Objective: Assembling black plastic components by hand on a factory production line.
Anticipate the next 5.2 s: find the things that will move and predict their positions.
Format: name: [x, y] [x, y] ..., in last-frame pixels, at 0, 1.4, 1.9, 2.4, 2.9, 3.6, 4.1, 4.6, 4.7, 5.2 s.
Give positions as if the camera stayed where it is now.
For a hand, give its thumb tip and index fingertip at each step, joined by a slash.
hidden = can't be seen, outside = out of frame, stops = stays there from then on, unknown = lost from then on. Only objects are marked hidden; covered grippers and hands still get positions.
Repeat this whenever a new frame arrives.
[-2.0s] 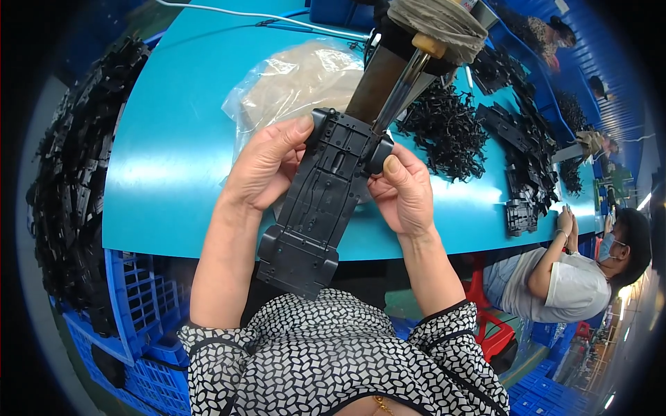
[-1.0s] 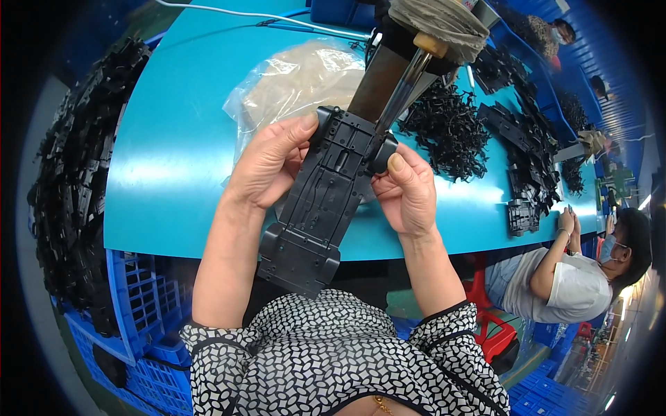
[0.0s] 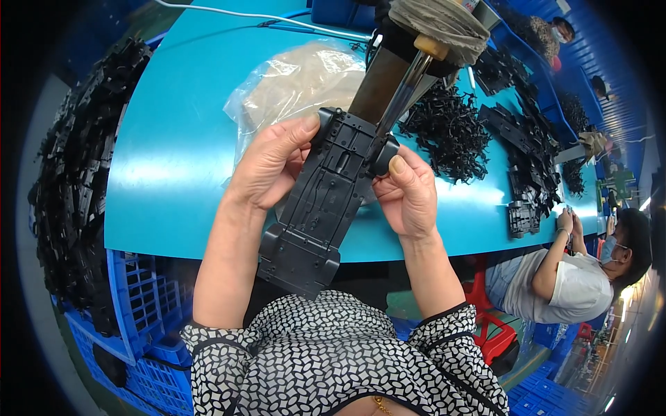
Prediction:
black plastic toy car chassis: hidden hidden [70, 204] [64, 213] [37, 236] [229, 223] [315, 290] [302, 264] [310, 269] [321, 271]
small black plastic axle piece: hidden hidden hidden hidden hidden hidden hidden [431, 176] [431, 176] [434, 200]
left hand: [312, 119]/[328, 129] [237, 190]/[252, 186] [77, 212]/[64, 215] [65, 238]/[67, 240] [65, 257]/[66, 255] [184, 285]/[187, 271] [267, 297]/[270, 259] [293, 255]/[311, 237] [301, 259]/[318, 244] [318, 257]/[331, 245]
right hand: [398, 162]/[374, 140] [417, 320]/[418, 314] [412, 285]/[410, 275] [413, 285]/[412, 275] [387, 277]/[386, 273] [347, 280]/[335, 264] [336, 295]/[333, 306] [436, 195]/[442, 184] [435, 182]/[441, 170] [451, 205]/[446, 198]

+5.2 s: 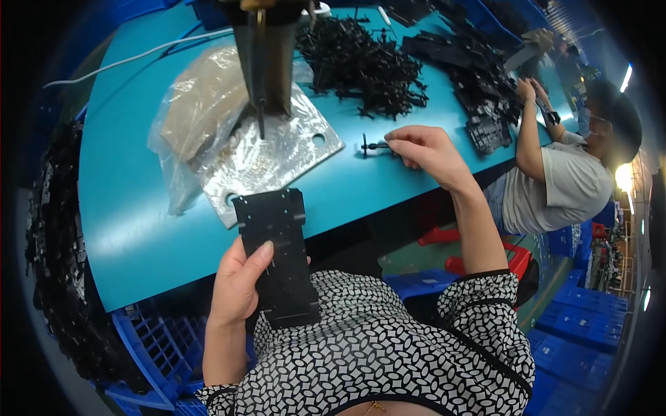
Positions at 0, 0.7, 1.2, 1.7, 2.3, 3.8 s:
black plastic toy car chassis: [279, 257] [298, 270] [306, 271] [310, 272] [315, 280] [300, 293]
small black plastic axle piece: [376, 146] [371, 148] [300, 221] [300, 226] [302, 226] [288, 245]
left hand: [270, 245]/[282, 228] [299, 251]/[288, 222] [313, 247]/[297, 220] [318, 250]/[301, 220] [322, 257]/[304, 226] [310, 275]/[289, 239]
right hand: [395, 143]/[390, 139] [383, 157]/[380, 144] [316, 225]/[306, 216] [322, 230]/[308, 222] [322, 237]/[313, 228] [309, 256]/[304, 250]

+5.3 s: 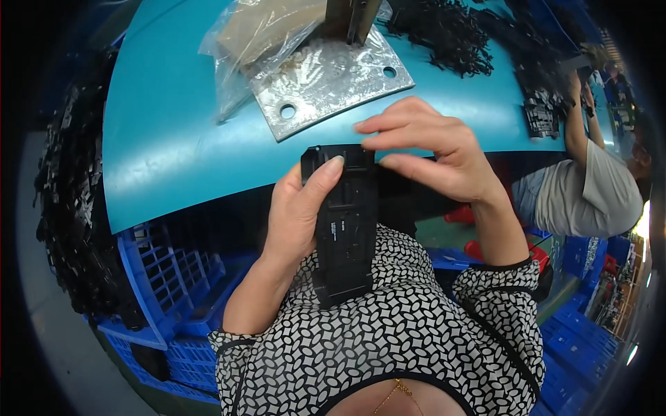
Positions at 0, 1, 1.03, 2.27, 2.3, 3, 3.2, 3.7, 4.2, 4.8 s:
black plastic toy car chassis: [344, 224] [351, 231] [351, 230] [330, 184] [338, 181] [354, 187] [364, 184] [368, 152] [367, 140] [369, 134]
small black plastic axle piece: [352, 168] [365, 174] [364, 173] hidden hidden [368, 135] [371, 131] [367, 103] [371, 88] [375, 82]
left hand: [335, 159]/[350, 158] [350, 165]/[363, 169] [349, 165]/[363, 169] [339, 164]/[330, 153] [342, 169]/[336, 156] [336, 134]/[324, 121] [339, 116]/[334, 102] [337, 93]/[350, 90] [338, 72]/[351, 74] [340, 64]/[357, 68]
right hand: [394, 164]/[374, 147] [389, 182]/[383, 168] [388, 182]/[382, 167] [354, 196]/[357, 138] [354, 194]/[359, 135] [405, 120]/[371, 113] [418, 108]/[379, 103] [408, 81]/[380, 86] [419, 72]/[397, 82] [427, 69]/[402, 77]

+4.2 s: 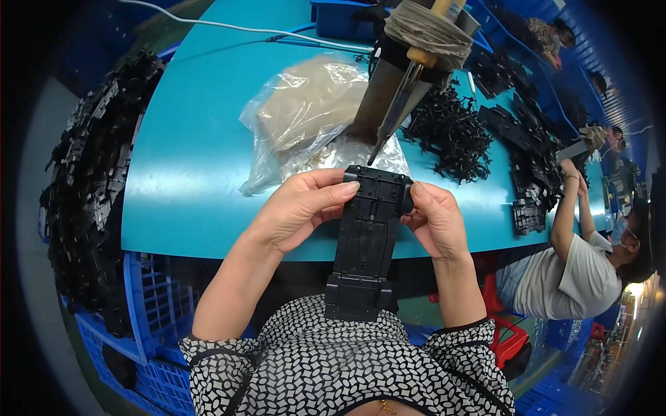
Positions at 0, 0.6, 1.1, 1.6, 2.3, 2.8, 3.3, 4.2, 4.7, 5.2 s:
black plastic toy car chassis: [366, 241] [368, 238] [369, 237] [370, 236] [370, 237] [369, 237] [342, 233] [334, 227] stops
small black plastic axle piece: [377, 198] [381, 195] [382, 193] [383, 192] [382, 192] [382, 191] [352, 191] [346, 184] stops
right hand: [418, 187]/[399, 193] [425, 187]/[404, 190] [426, 186]/[405, 189] [428, 184]/[408, 192] [428, 183]/[405, 188] [427, 183]/[404, 188] [394, 188]/[373, 177] [387, 186]/[367, 175] stops

